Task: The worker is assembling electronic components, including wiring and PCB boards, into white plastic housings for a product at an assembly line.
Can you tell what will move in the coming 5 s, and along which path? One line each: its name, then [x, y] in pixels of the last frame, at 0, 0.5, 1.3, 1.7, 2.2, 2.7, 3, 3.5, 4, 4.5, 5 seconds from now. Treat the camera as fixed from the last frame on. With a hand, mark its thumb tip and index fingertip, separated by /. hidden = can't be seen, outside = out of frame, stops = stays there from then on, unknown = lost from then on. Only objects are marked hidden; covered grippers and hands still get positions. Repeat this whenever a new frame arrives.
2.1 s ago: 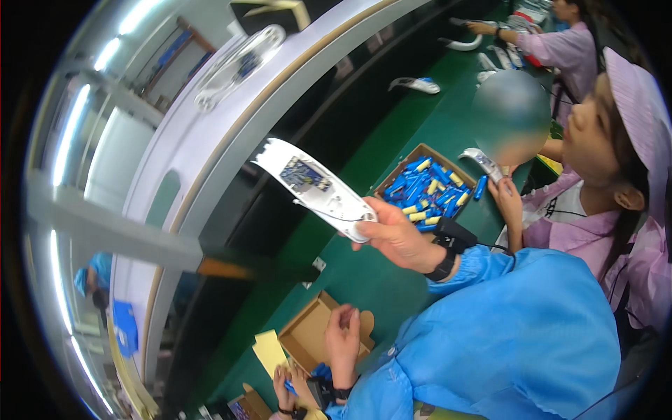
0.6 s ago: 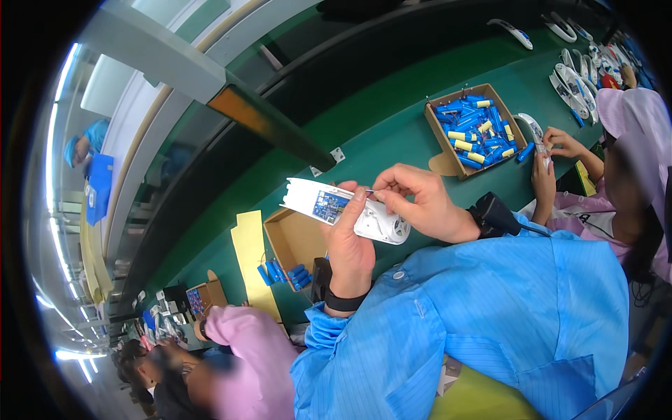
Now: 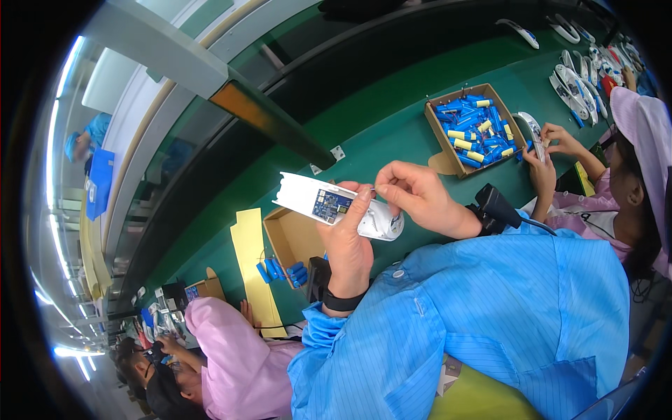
white plastic housing with blue circuit board and wires: [340, 206] [353, 213] [357, 216] [358, 216] [358, 216] [358, 216] [358, 216] [361, 218] [358, 215] [352, 215] [351, 215]
left hand: [364, 193]/[345, 181] [340, 183]/[346, 181] [318, 190]/[349, 187] [322, 190]/[354, 187] [326, 191]/[362, 191] [321, 192]/[359, 191] [324, 193]/[360, 192] [324, 191]/[355, 190] [323, 190]/[359, 190] [321, 194]/[359, 193] [323, 194]/[361, 195]
right hand: [381, 193]/[383, 192] [383, 191]/[387, 190] [380, 212]/[386, 211] [379, 212]/[386, 210] [382, 211]/[386, 212] [381, 212]/[386, 211] [381, 212]/[387, 211] [381, 210]/[386, 213] [380, 210]/[385, 211] [377, 213]/[382, 209] [377, 215]/[381, 212]

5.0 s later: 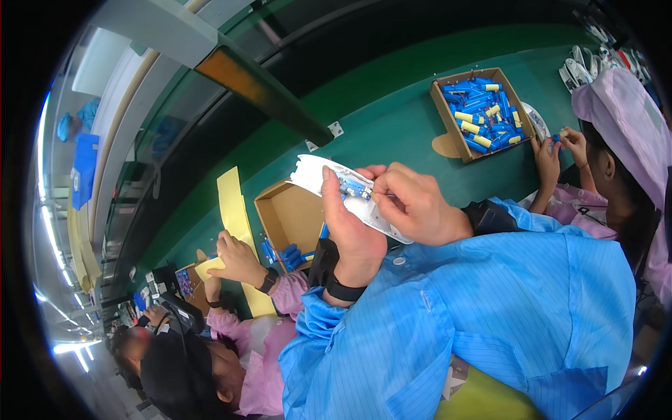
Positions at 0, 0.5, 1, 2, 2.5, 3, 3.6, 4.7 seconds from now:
right hand: [381, 197]/[386, 195] [383, 197]/[388, 195] [382, 200]/[385, 192] [383, 206]/[385, 200] [383, 206]/[384, 201] [385, 205]/[384, 203] [382, 206]/[386, 203] [487, 92]/[495, 84]

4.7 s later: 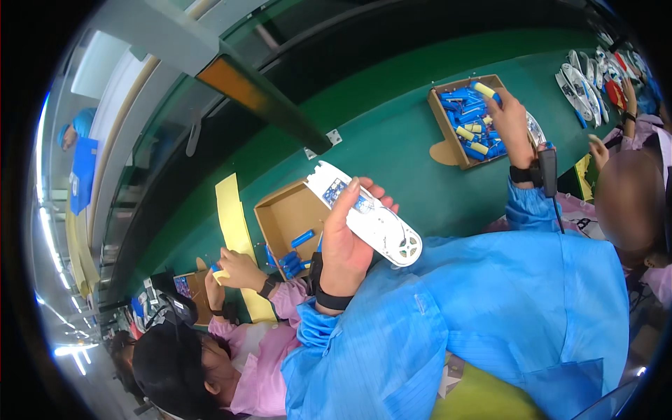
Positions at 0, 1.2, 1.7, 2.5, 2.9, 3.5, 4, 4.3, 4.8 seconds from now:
white plastic housing with blue circuit board and wires: [363, 214] [368, 204] [372, 212] [369, 208] [360, 207] [351, 201] [353, 205] stops
left hand: [351, 186]/[366, 183] [384, 195]/[375, 177] [365, 191]/[360, 176] [384, 195]/[368, 182] [384, 194]/[370, 181] [312, 185]/[352, 176] [304, 193]/[346, 176] [304, 194]/[345, 178] [312, 194]/[350, 180]
right hand: [487, 98]/[496, 90] [389, 178]/[389, 170] [380, 184]/[368, 179] [403, 197]/[405, 194] [409, 191]/[413, 192] [376, 214]/[384, 215] [382, 205]/[387, 207] [382, 206]/[387, 208] [375, 210]/[383, 210]

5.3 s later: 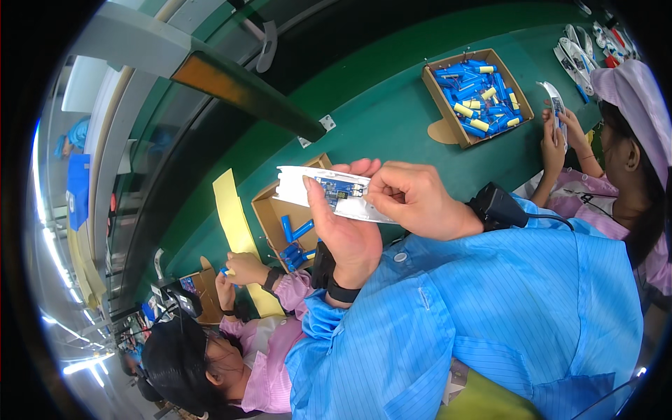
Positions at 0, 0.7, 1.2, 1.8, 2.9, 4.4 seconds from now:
white plastic housing with blue circuit board and wires: [341, 194] [348, 199] [345, 199] [343, 200] [339, 196] [368, 209]
left hand: [302, 184]/[345, 166] [310, 184]/[353, 170] [307, 186]/[348, 172] [305, 188]/[347, 172] [307, 186]/[348, 172] [338, 181]/[371, 181]

